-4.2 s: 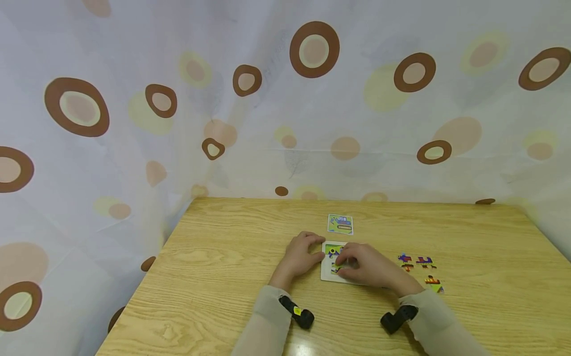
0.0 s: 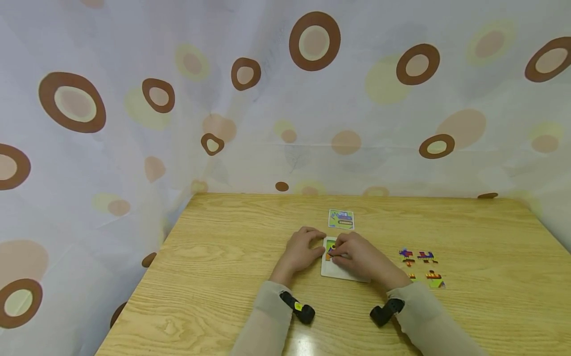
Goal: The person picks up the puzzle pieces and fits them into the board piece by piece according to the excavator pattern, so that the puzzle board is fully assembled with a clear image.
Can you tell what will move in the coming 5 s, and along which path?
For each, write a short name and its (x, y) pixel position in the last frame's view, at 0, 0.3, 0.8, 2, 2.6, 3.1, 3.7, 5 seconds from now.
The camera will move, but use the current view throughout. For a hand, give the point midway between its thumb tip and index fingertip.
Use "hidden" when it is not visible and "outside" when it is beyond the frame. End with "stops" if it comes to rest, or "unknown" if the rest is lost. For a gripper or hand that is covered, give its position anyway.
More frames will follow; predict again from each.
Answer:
purple and red puzzle piece with excavator body front: (407, 257) (407, 257) (407, 257) (407, 257) (407, 257) (408, 255) (397, 245) (352, 245)
right hand: (335, 254) (335, 255) (337, 256) (389, 244) (402, 252) (403, 253) (396, 243) (353, 247)

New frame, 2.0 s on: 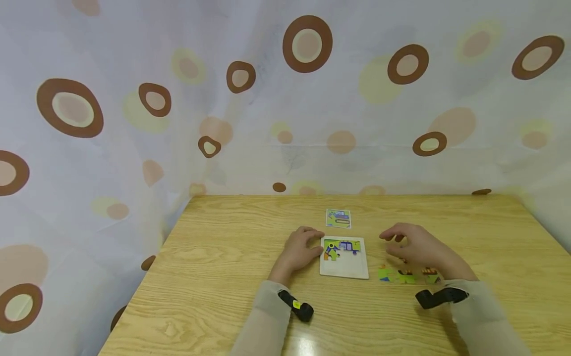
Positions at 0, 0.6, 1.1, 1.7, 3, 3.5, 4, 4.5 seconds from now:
purple and red puzzle piece with excavator body front: (403, 253) (403, 253) (404, 252) (393, 242) (349, 243) (345, 251) stops
right hand: (385, 241) (398, 249) (399, 250) (391, 240) (350, 245) (346, 251) stops

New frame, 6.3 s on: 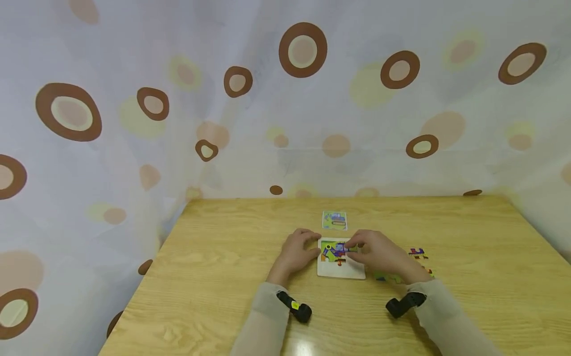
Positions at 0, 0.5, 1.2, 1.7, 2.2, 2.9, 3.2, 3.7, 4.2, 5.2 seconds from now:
purple and red puzzle piece with excavator body rear: (418, 253) (418, 253) (418, 253) (418, 253) (417, 252) (413, 251) (409, 248) (397, 248) (382, 243) (356, 247)
right hand: (350, 249) (372, 246) (394, 242) (405, 247) (412, 252) (410, 250) (406, 246) (396, 245) (383, 242) (356, 247)

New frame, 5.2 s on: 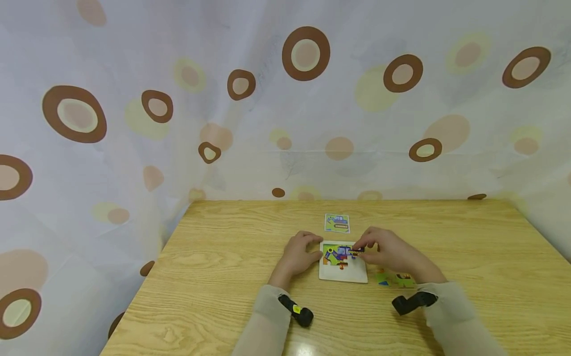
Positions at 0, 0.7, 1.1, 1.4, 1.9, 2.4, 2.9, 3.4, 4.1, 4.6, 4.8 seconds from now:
right hand: (359, 250) (356, 257) (355, 258) (354, 258) (353, 259) (353, 258) (361, 251) (374, 260) (382, 272) stops

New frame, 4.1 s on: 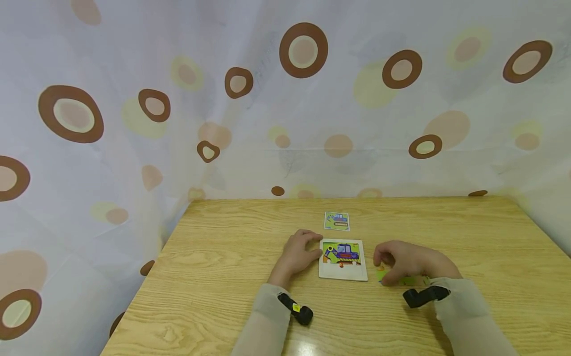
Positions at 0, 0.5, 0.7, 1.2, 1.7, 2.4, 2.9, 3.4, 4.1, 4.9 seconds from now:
green corner puzzle piece with blue triangle: (383, 274) (383, 274) (382, 273) (377, 263) (370, 256) (351, 253) (335, 259) (331, 266) stops
right hand: (382, 270) (384, 272) (383, 272) (378, 263) (369, 254) (350, 251) (336, 259) (332, 264) stops

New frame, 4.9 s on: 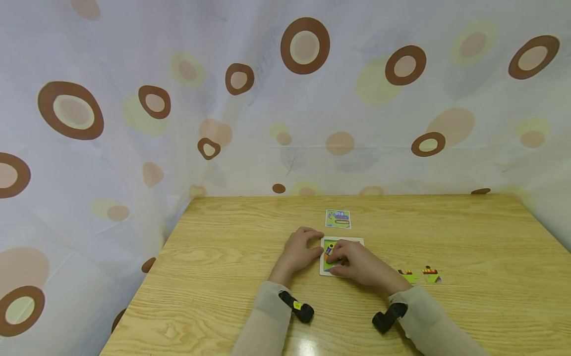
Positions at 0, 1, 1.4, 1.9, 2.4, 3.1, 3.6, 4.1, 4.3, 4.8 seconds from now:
green edge puzzle piece with black track marks: (408, 277) (408, 277) (408, 277) (408, 277) (408, 277) (408, 277) (405, 278) (401, 275) (397, 272) (384, 266)
right hand: (332, 263) (339, 256) (353, 256) (378, 257) (396, 262) (405, 271) (405, 272) (400, 268) (394, 267) (384, 263)

